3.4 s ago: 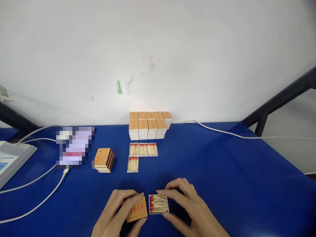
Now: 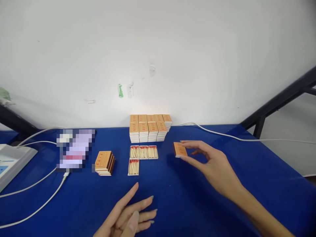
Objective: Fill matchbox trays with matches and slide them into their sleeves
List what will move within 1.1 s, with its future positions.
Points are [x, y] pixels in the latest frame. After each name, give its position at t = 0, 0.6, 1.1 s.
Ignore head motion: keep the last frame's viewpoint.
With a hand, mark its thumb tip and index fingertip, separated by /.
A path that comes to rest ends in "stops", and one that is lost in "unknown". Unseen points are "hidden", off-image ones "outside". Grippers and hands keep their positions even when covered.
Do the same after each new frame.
orange matchbox sleeve: [180, 149] [168, 137] [168, 136]
right hand: [180, 156]/[180, 147] [170, 138]/[171, 131] [172, 140]/[174, 131]

